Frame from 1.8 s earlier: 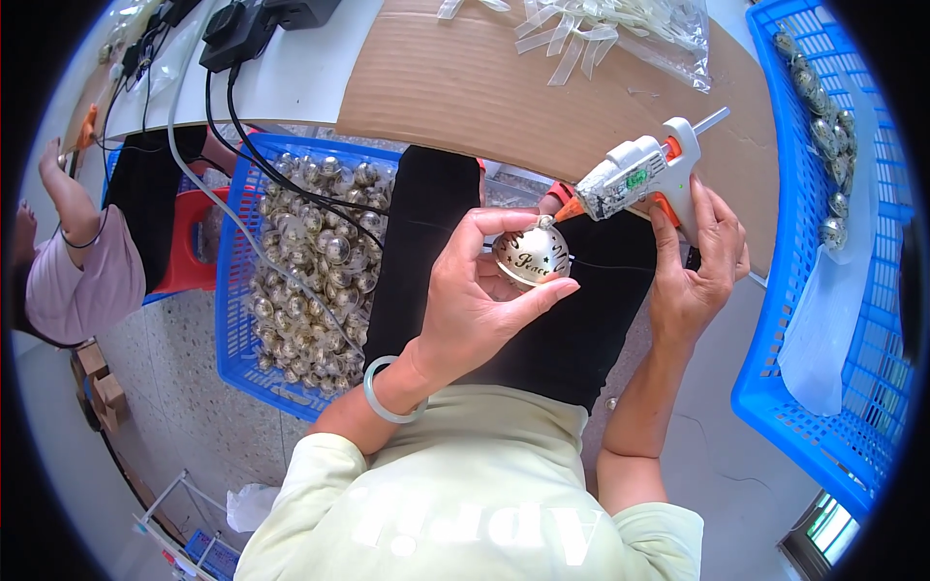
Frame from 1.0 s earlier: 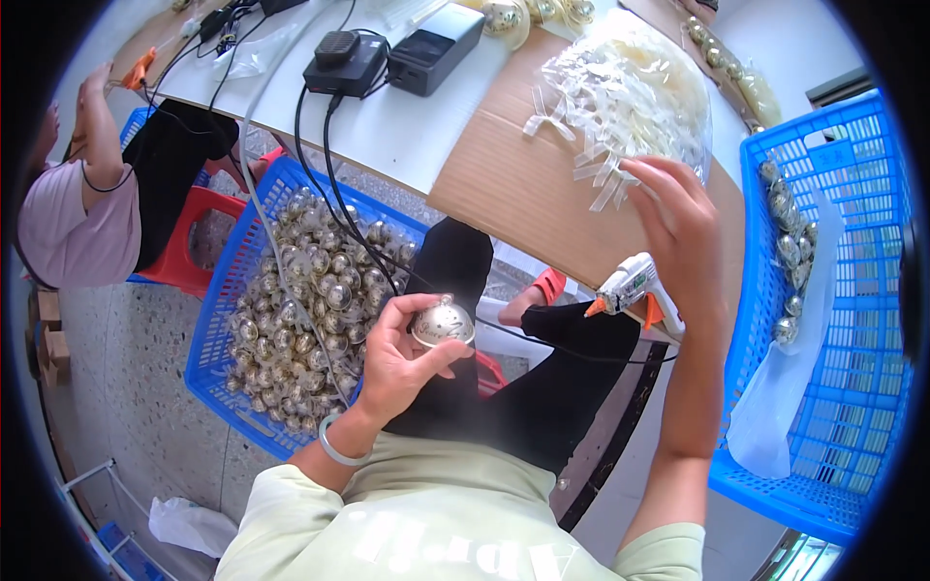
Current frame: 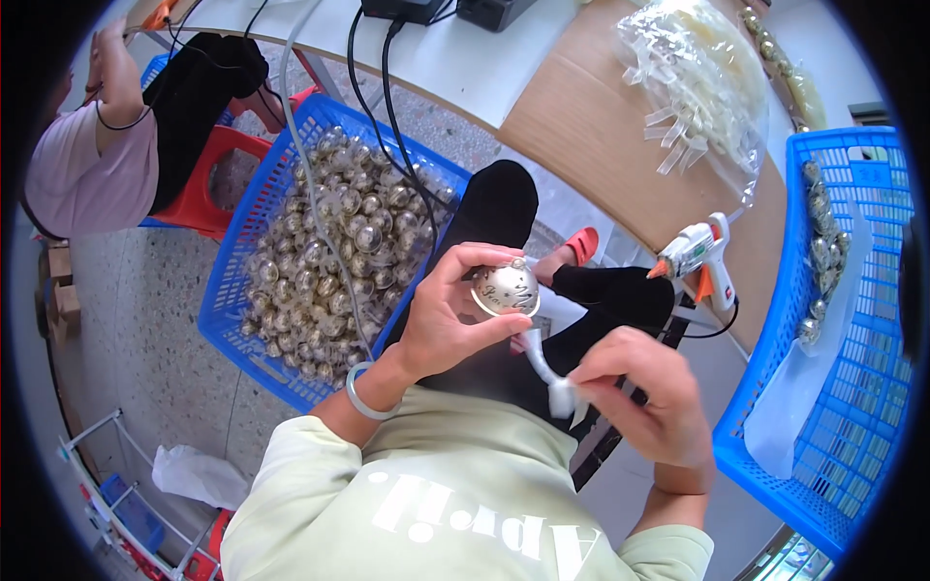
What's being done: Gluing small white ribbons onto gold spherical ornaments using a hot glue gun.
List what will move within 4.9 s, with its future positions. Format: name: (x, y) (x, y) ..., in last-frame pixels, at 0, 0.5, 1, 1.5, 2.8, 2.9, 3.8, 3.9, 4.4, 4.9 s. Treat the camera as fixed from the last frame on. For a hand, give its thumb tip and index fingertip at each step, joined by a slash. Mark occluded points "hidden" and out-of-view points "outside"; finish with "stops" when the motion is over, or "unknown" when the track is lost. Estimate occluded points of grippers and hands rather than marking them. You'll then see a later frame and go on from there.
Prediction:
gold ball ornament: (506, 289) (537, 331) (541, 326) (539, 321) (535, 317) (529, 318) hidden hidden hidden hidden
small white ribbon bow: (559, 389) (551, 326) (558, 307) (556, 300) (551, 297) (547, 296) hidden hidden hidden hidden
left hand: (523, 325)/(507, 256) (546, 364)/(550, 307) (545, 363)/(551, 303) (543, 358)/(545, 296) (545, 353)/(544, 293) (536, 354)/(536, 293) (514, 142)/(487, 123) (475, 185)/(451, 158) (514, 264)/(509, 248) (538, 282)/(543, 275)
right hand: (584, 388)/(581, 376) (567, 342)/(575, 329) (576, 317)/(591, 299) (574, 336)/(569, 309) (571, 329)/(562, 304) (571, 329)/(560, 305) (650, 410)/(667, 357) (736, 364)/(759, 320) (832, 191)/(836, 185) (851, 216)/(850, 218)

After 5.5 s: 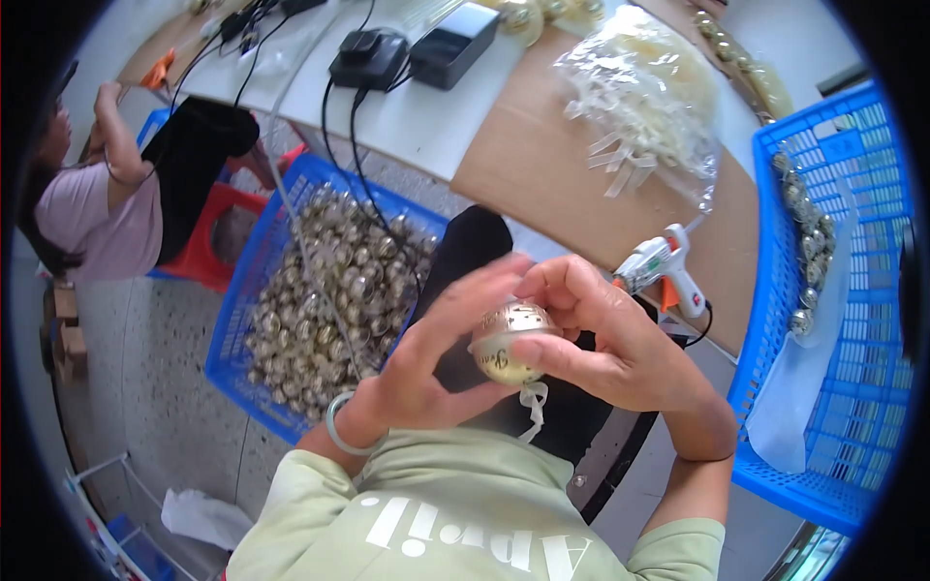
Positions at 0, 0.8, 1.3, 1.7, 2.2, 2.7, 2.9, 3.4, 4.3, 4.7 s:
gold ball ornament: (514, 343) (486, 330) (503, 341) (502, 348) (510, 360) (533, 371) (537, 364) (539, 338) (542, 332) (569, 311)
left hand: (514, 380)/(516, 286) (496, 360)/(490, 300) (509, 371)/(516, 319) (507, 376)/(516, 332) (519, 389)/(520, 341) (543, 394)/(544, 354) (550, 389)/(547, 345) (555, 364)/(543, 319) (554, 355)/(547, 315) (593, 332)/(568, 294)
right hand: (521, 351)/(520, 297) (526, 356)/(530, 344) (536, 386)/(540, 376) (543, 390)/(547, 382) (575, 332)/(569, 326) (551, 328)/(545, 320) (549, 326)/(544, 317) (565, 326)/(566, 313) (621, 316)/(626, 308) (651, 286)/(676, 259)

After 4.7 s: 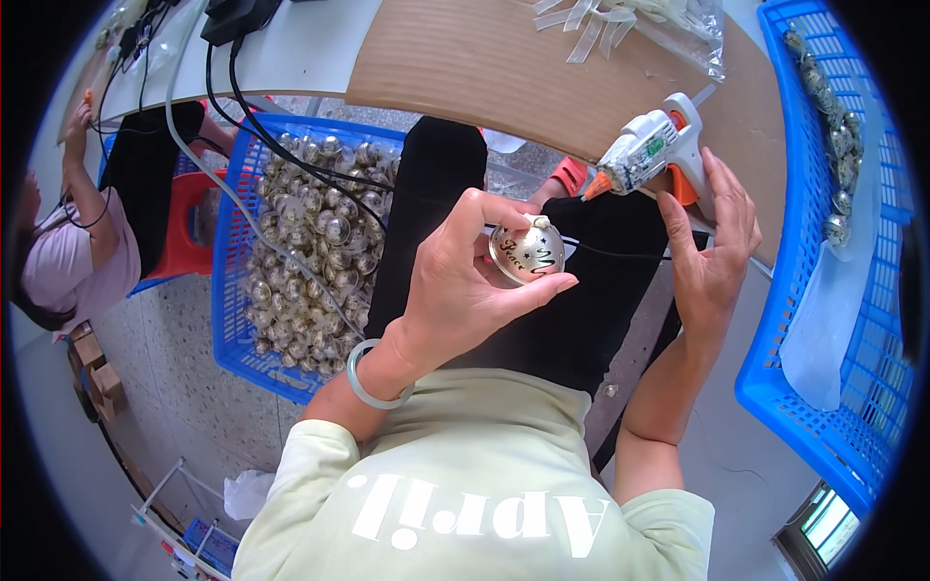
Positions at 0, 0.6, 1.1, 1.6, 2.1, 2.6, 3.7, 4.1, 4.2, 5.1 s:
gold ball ornament: (527, 250) (558, 232) (556, 234) (552, 231) (549, 233) (549, 228) (402, 325) (368, 309) (368, 313) (450, 320)
small white ribbon bow: hidden hidden hidden hidden hidden hidden outside outside outside (484, 317)
left hand: (573, 281)/(523, 223) (588, 255)/(545, 200) (607, 265)/(543, 210) (600, 262)/(541, 209) (586, 258)/(539, 209) (589, 256)/(536, 203) (433, 351)/(383, 295) (406, 340)/(352, 280) (406, 345)/(349, 281) (495, 348)/(429, 304)
right hand: (667, 196)/(703, 153) (674, 196)/(706, 155) (675, 197)/(708, 161) (675, 199)/(706, 163) (676, 201)/(708, 166) (678, 193)/(709, 156) outside outside outside (480, 333)/(487, 325)

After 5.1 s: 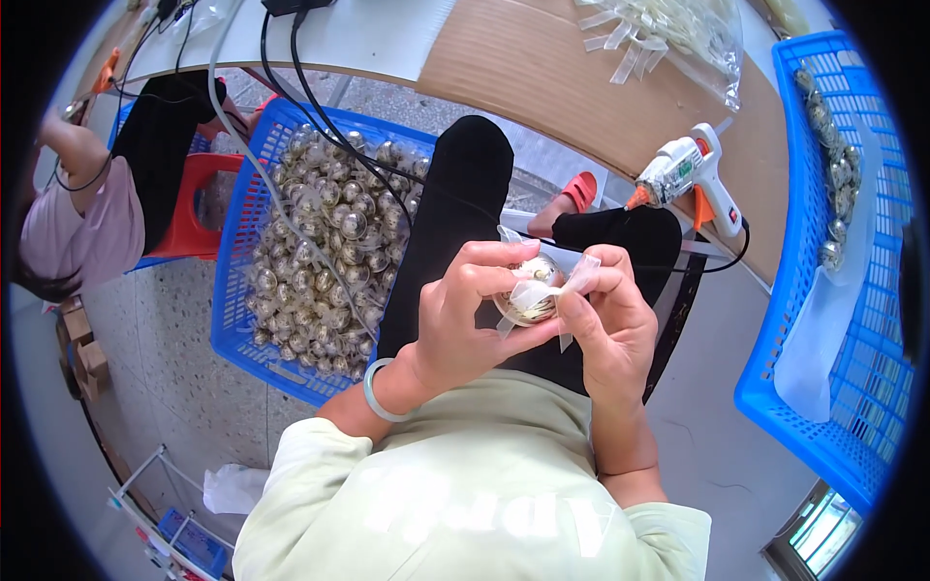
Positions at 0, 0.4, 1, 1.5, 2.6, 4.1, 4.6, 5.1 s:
gold ball ornament: (530, 290) (542, 289) (533, 285) (528, 287) (524, 287) (517, 277) (277, 312) (244, 297)
small white ribbon bow: (564, 288) (561, 276) (548, 265) (544, 264) (541, 270) (531, 253) hidden hidden
left hand: (563, 321)/(519, 271) (578, 316)/(536, 271) (566, 309)/(524, 258) (558, 305)/(520, 263) (555, 313)/(517, 266) (546, 311)/(502, 256) (299, 292)/(264, 291) (262, 299)/(222, 279)
right hand: (560, 302)/(565, 295) (562, 290)/(572, 285) (575, 305)/(561, 281) (568, 304)/(544, 275) (576, 313)/(553, 295) (573, 306)/(569, 274) (860, 161)/(868, 153) (834, 255)/(839, 247)

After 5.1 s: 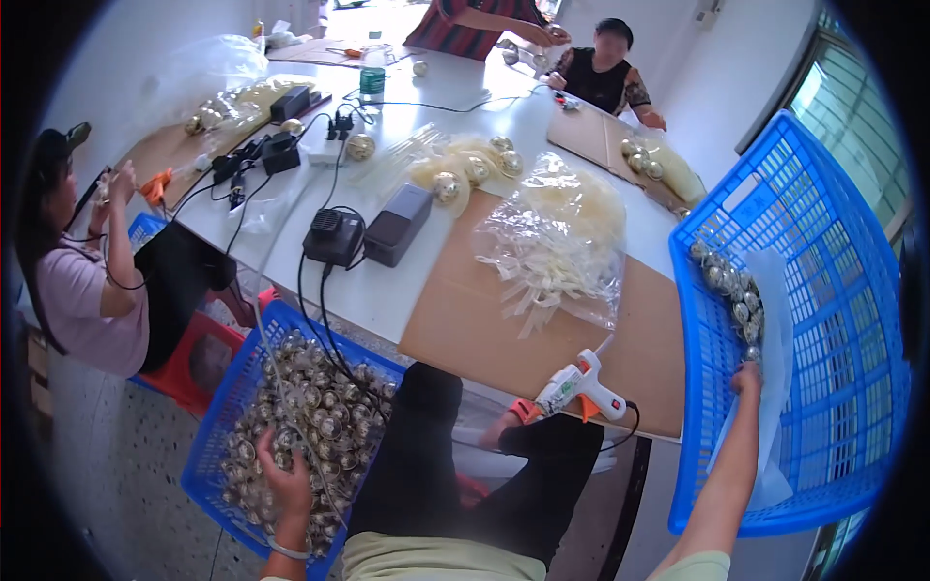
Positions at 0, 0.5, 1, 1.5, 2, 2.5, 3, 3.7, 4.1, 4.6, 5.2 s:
gold ball ornament: (751, 357) (567, 393) (439, 447) (452, 437) (445, 465) (443, 474) (443, 478) (452, 455) (455, 462) (468, 499) (475, 494)
left hand: (297, 452)/(272, 432) (467, 492)/(452, 427) (444, 460)/(440, 424) (461, 462)/(448, 413) (443, 477)/(444, 439) (443, 490)/(449, 450) (450, 496)/(444, 452) (458, 474)/(453, 438) (457, 471)/(461, 443) (465, 508)/(481, 478) (474, 519)/(486, 479)
right hand: (739, 369)/(744, 360) (572, 406)/(561, 363) (474, 459)/(477, 427) (467, 443)/(469, 430) (473, 480)/(472, 472) (481, 493)/(483, 487) (485, 506)/(487, 498) (491, 484)/(492, 478) (494, 478)/(495, 471) (509, 503)/(513, 494) (529, 479)/(529, 472)

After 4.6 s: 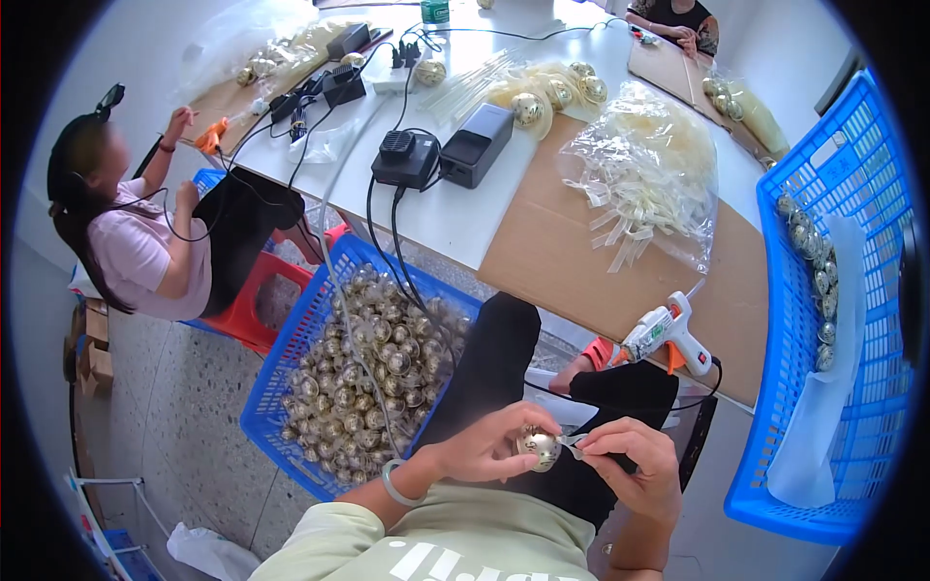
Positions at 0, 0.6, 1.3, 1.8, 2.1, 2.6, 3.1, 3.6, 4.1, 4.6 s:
white and orange hot glue gun: (663, 328) (663, 328) (663, 328) (663, 328) (663, 328) (663, 328) (653, 311) stops
gold ball ornament: (536, 447) (542, 440) (548, 441) (554, 446) (558, 450) (564, 404) (592, 367) (605, 354) stops
left hand: (532, 457)/(554, 424) (537, 470)/(556, 426) (539, 468)/(560, 427) (548, 468)/(565, 432) (556, 468)/(570, 436) (564, 419)/(566, 382) (593, 381)/(591, 347) (609, 366)/(603, 333) (606, 370)/(601, 334) (606, 373)/(599, 336)
right hand: (585, 457)/(591, 447) (605, 430)/(607, 422) (602, 397)/(604, 389) (582, 391)/(583, 386) (572, 395)/(573, 392) (660, 355)/(679, 336) (661, 340)/(680, 310) stops

